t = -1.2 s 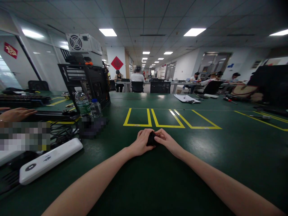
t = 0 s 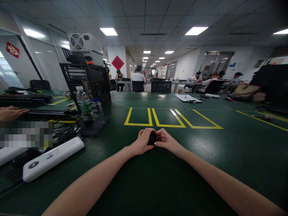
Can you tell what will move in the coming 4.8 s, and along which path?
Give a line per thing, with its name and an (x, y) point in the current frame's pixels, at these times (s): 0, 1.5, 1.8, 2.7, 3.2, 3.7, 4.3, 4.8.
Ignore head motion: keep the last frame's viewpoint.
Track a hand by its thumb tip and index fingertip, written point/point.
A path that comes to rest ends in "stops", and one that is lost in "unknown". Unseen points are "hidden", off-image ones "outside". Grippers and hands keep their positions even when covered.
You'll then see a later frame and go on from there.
black computer mouse: (152, 138) (152, 138) (152, 138) (152, 138) (152, 137) (152, 132) (139, 152) (88, 172)
left hand: (155, 146)/(157, 132) (156, 146)/(157, 132) (155, 146)/(157, 132) (156, 146)/(157, 132) (156, 144)/(155, 130) (159, 139)/(153, 129) (144, 163)/(143, 142) (94, 180)/(98, 157)
right hand: (156, 143)/(156, 135) (157, 138)/(156, 134) (157, 144)/(156, 135) (157, 138)/(156, 134) (160, 139)/(158, 131) (161, 141)/(162, 133) (148, 164)/(140, 139) (87, 184)/(98, 158)

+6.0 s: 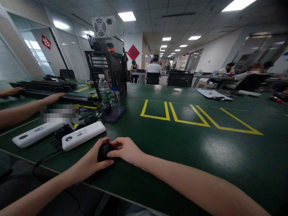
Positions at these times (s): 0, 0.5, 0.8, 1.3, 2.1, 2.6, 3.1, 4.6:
black computer mouse: (104, 152) (153, 134) (173, 131) stops
left hand: (112, 159)/(111, 140) (160, 142)/(157, 127) (179, 138)/(179, 124) (177, 139)/(180, 123) (176, 147)/(177, 122) (174, 141)/(175, 125) stops
right hand: (106, 157)/(107, 147) (158, 138)/(153, 131) (178, 134)/(174, 124) (178, 133)/(175, 127) stops

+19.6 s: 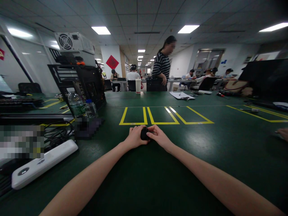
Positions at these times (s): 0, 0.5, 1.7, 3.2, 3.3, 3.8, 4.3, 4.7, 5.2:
black computer mouse: (144, 134) (144, 134) (144, 133) (144, 133) (144, 134) (107, 156) (49, 180) (110, 149) (147, 136)
black mouse cover: hidden hidden hidden (154, 135) (154, 136) (116, 151) (65, 172) hidden hidden
left hand: (149, 141)/(147, 128) (149, 141)/(146, 128) (149, 140)/(146, 129) (149, 139)/(144, 131) (150, 139)/(144, 131) (112, 165)/(114, 150) unknown
right hand: (148, 134)/(148, 130) (148, 134)/(148, 130) (149, 134)/(146, 128) (152, 138)/(151, 129) (152, 139)/(152, 129) (114, 158)/(114, 144) (51, 184)/(57, 169) (113, 147)/(111, 143) (149, 137)/(148, 131)

